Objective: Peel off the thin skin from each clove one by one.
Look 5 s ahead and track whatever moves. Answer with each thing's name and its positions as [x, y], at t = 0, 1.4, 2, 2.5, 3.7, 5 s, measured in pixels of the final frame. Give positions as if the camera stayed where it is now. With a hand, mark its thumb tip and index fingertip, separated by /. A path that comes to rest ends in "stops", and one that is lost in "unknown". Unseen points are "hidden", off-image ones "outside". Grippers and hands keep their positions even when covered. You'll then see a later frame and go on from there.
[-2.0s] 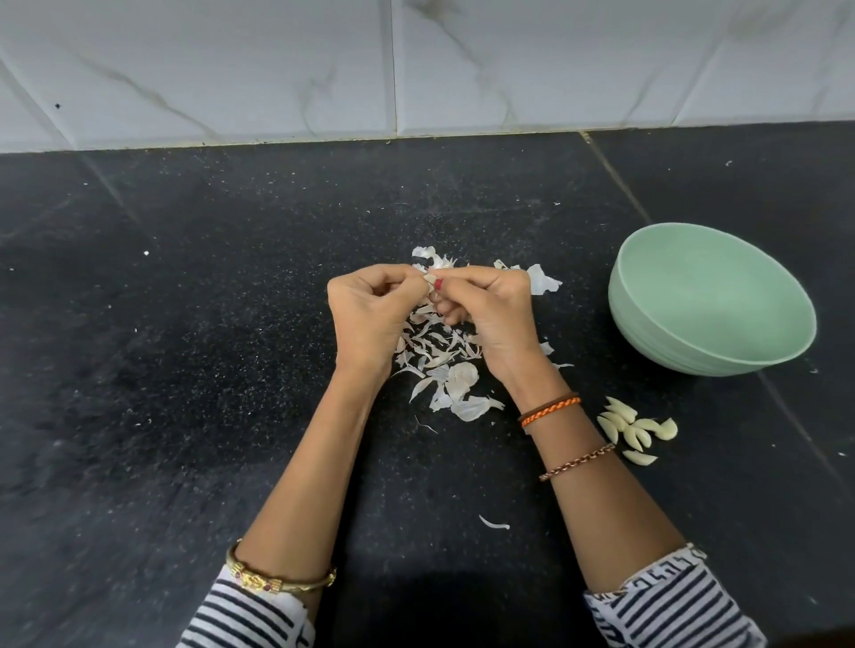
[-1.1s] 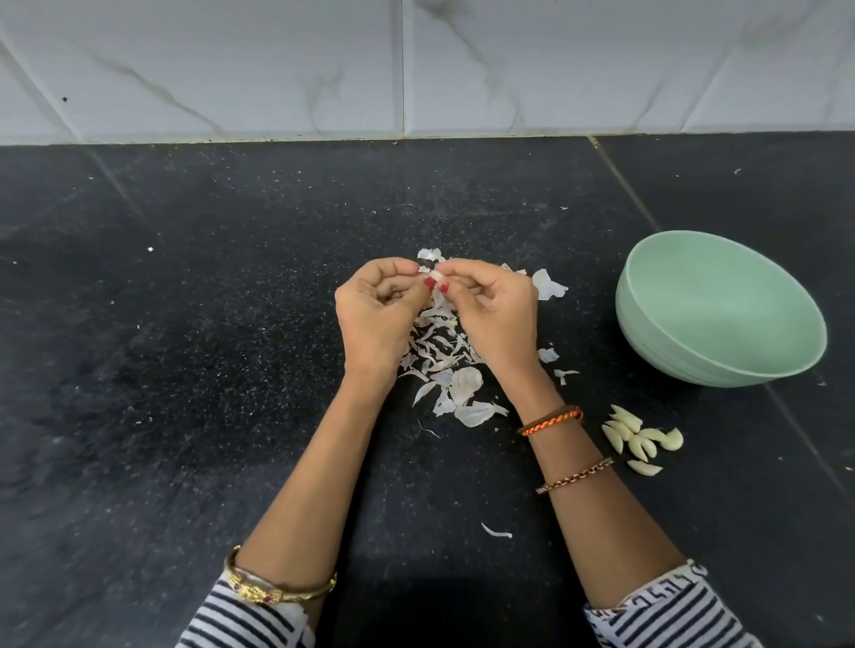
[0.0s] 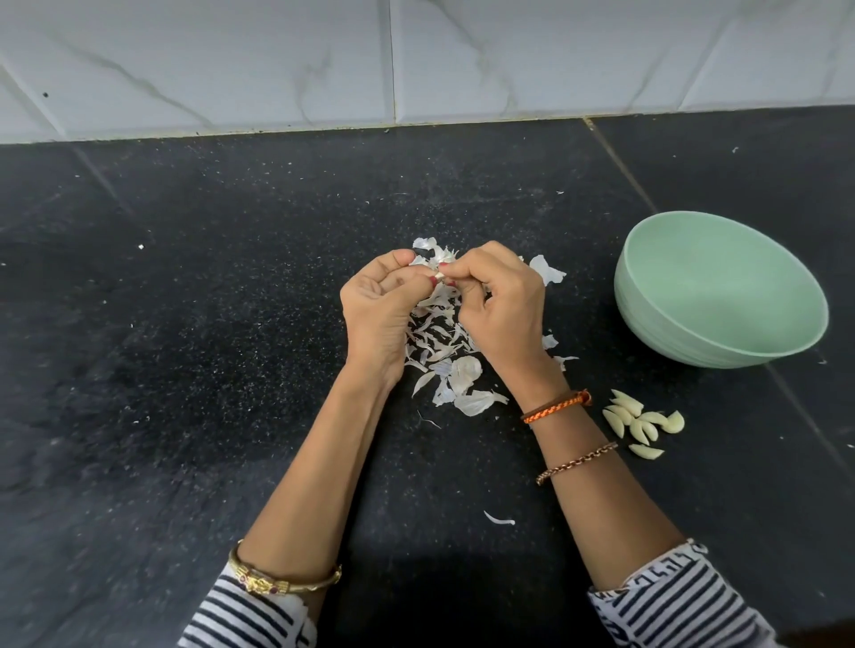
left hand: [434, 279]/[418, 254] [420, 269]/[394, 225] [432, 272]/[411, 230] [431, 273]/[398, 228] [436, 279]/[435, 260] [436, 264]/[442, 270]
right hand: [462, 266]/[448, 269] [440, 268]/[442, 265] [447, 270]/[441, 265] [446, 272]/[439, 267] [452, 273]/[446, 269] [447, 267]/[446, 257]

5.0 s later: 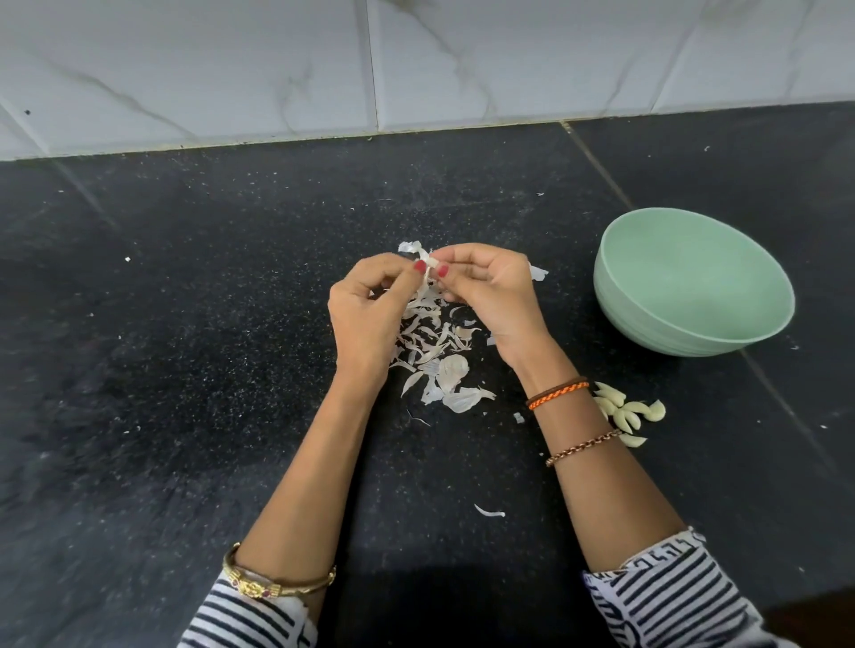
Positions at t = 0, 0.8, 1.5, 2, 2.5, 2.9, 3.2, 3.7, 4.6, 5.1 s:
small garlic clove: [430, 265] [432, 269] [425, 273] [425, 276] [421, 270] [441, 265] [432, 274] [428, 267] [433, 283] [443, 279]
left hand: [420, 265]/[426, 271] [420, 271]/[409, 260] [416, 266]/[409, 248] [414, 269]/[396, 262] [412, 269]/[378, 271] [396, 253]/[410, 253] [422, 273]/[429, 262] [422, 268]/[423, 254] [399, 265]/[381, 259] [433, 264]/[444, 270]
right hand: [431, 268]/[429, 258] [433, 274]/[433, 266] [424, 284]/[424, 273] [427, 281]/[427, 272] [423, 269]/[426, 263] [445, 261]/[434, 256] [433, 271]/[427, 273] [431, 266]/[422, 260] [429, 283]/[421, 256] [446, 266]/[436, 265]

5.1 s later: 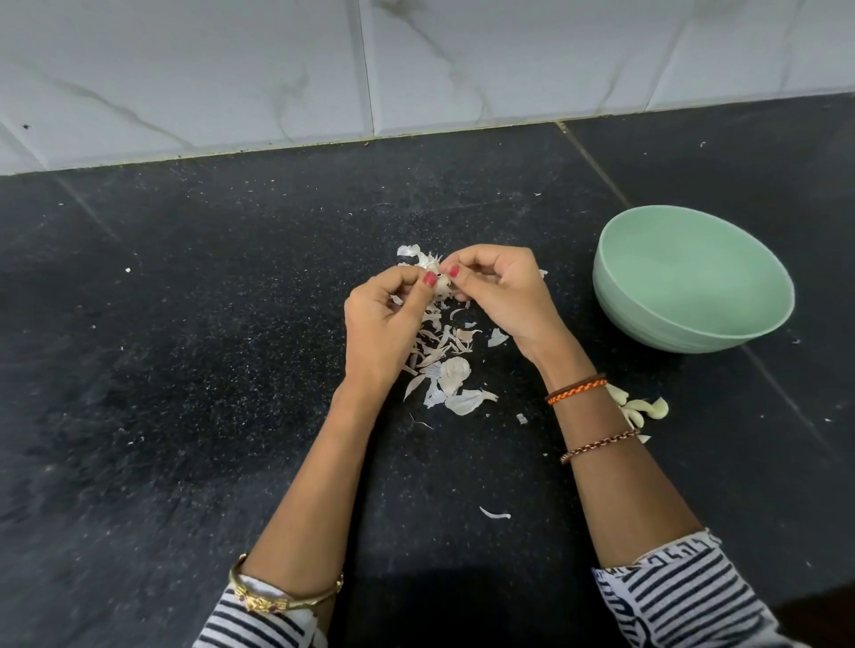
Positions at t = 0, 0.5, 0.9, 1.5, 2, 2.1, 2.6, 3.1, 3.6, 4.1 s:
small garlic clove: [442, 282] [442, 297] [456, 310] [446, 283] [440, 288] [440, 288] [432, 282] [429, 282] [430, 268] [430, 268]
left hand: [432, 267]/[444, 273] [431, 295]/[438, 306] [401, 267]/[413, 286] [436, 272]/[447, 284] [429, 286]/[438, 295] [427, 282]/[438, 292] [428, 286]/[430, 294] [421, 298]/[412, 312] [432, 282]/[425, 304] [419, 266]/[421, 264]
right hand: [445, 269]/[435, 268] [440, 286]/[433, 280] [447, 297]/[433, 271] [450, 270]/[440, 253] [444, 277]/[432, 263] [445, 275]/[434, 261] [441, 275]/[432, 270] [438, 283]/[426, 273] [428, 269]/[422, 263] [439, 266]/[432, 267]

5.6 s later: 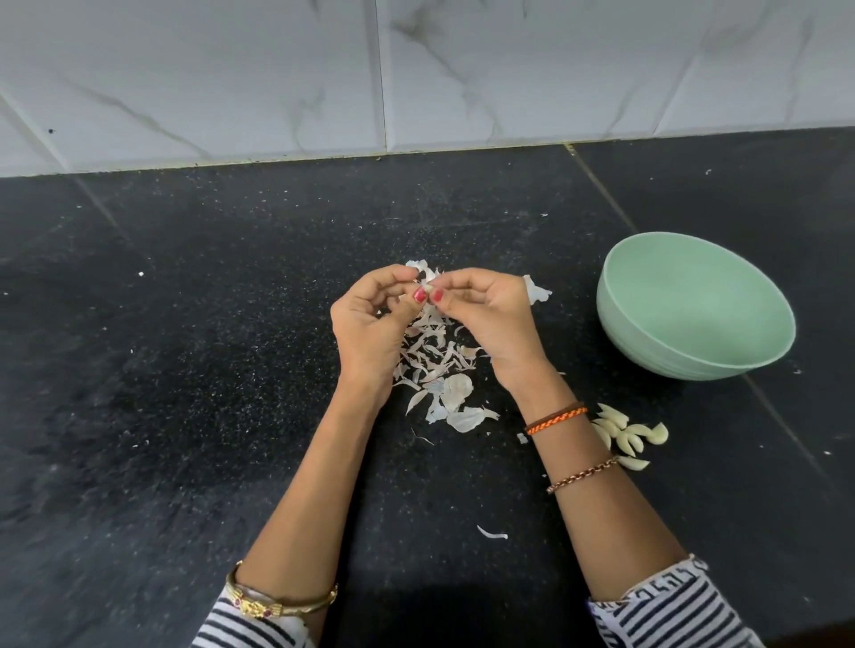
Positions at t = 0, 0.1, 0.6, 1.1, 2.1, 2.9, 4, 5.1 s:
small garlic clove: [427, 289] [431, 289] [452, 290] [511, 329] hidden hidden hidden hidden
left hand: [421, 293]/[417, 273] [424, 295]/[418, 275] [427, 301]/[439, 307] [451, 323]/[457, 324] [442, 330]/[446, 335] [384, 294]/[401, 283] [429, 301]/[430, 278] [428, 305]/[409, 292]
right hand: [429, 296]/[427, 287] [431, 295]/[429, 286] [455, 281]/[455, 270] [497, 328]/[507, 316] [560, 373]/[557, 362] [446, 323]/[444, 321] [447, 294]/[442, 277] [443, 298]/[445, 294]

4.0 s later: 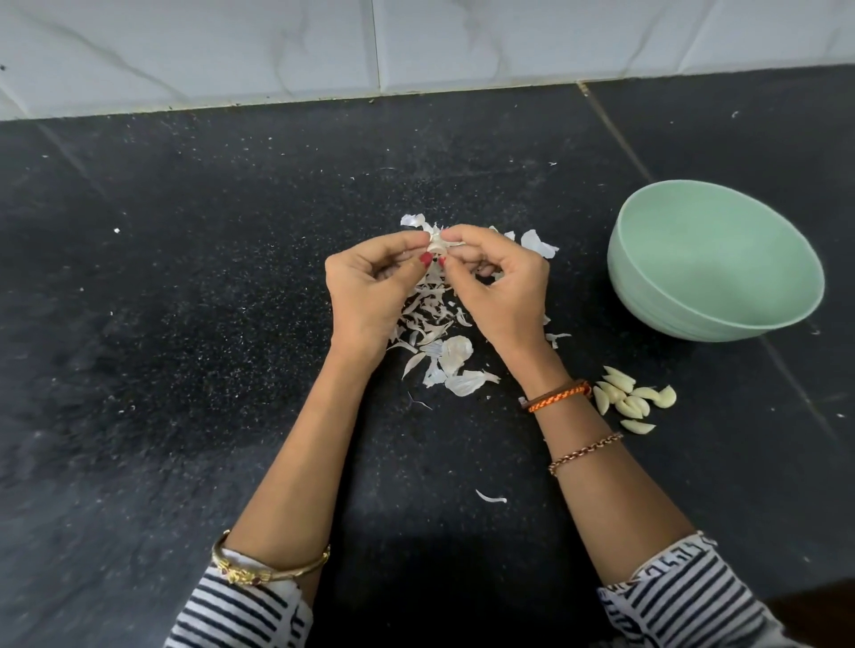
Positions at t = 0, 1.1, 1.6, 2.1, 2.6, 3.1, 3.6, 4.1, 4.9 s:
small garlic clove: [440, 246] [436, 254] [439, 265] [454, 248] [442, 254] stops
left hand: [426, 259]/[427, 233] [425, 263]/[404, 249] [437, 267]/[404, 255] [443, 253]/[449, 247] [439, 257]/[444, 253] [439, 261]/[447, 256] [439, 260]/[449, 254] [439, 257]/[446, 250] [430, 259]/[420, 224]
right hand: [446, 252]/[441, 233] [442, 256]/[444, 251] [439, 277]/[438, 265] [457, 252]/[453, 229] [450, 247]/[446, 243] [454, 250]/[457, 261] [455, 249]/[454, 251] [453, 253]/[452, 250] [442, 261]/[448, 238]

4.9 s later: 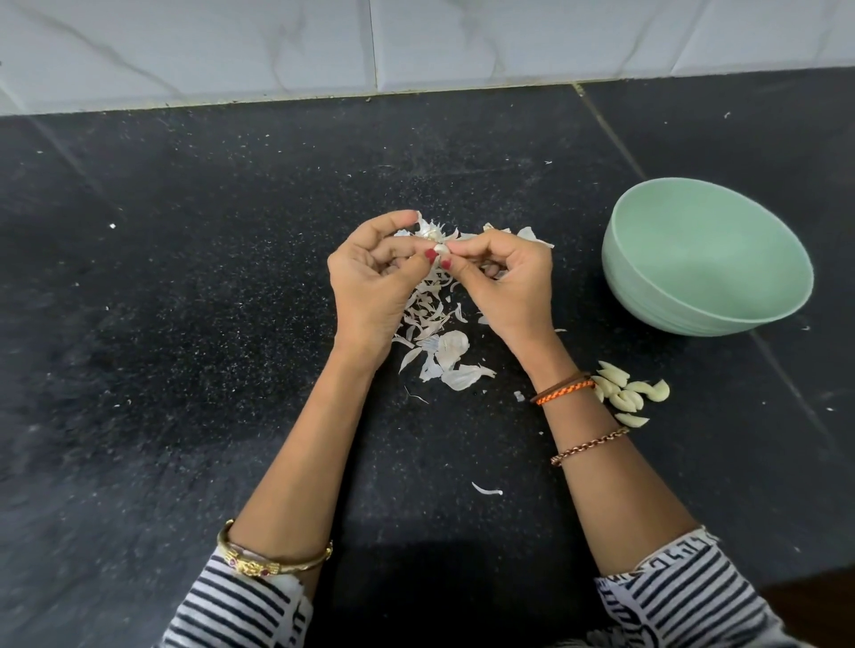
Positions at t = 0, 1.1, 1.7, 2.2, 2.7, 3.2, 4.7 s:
small garlic clove: [441, 251] [454, 243] [441, 251] [442, 249] [438, 253] [487, 219] [452, 247]
left hand: [427, 254]/[417, 219] [437, 251]/[444, 245] [430, 247]/[445, 238] [439, 245]/[443, 234] [440, 255]/[440, 248] [413, 254]/[423, 261] [422, 252]/[431, 273]
right hand: [439, 256]/[444, 233] [460, 236]/[450, 237] [449, 249]/[439, 241] [443, 246]/[440, 240] [442, 249]/[438, 245] [487, 224]/[478, 222] [454, 248]/[454, 232]

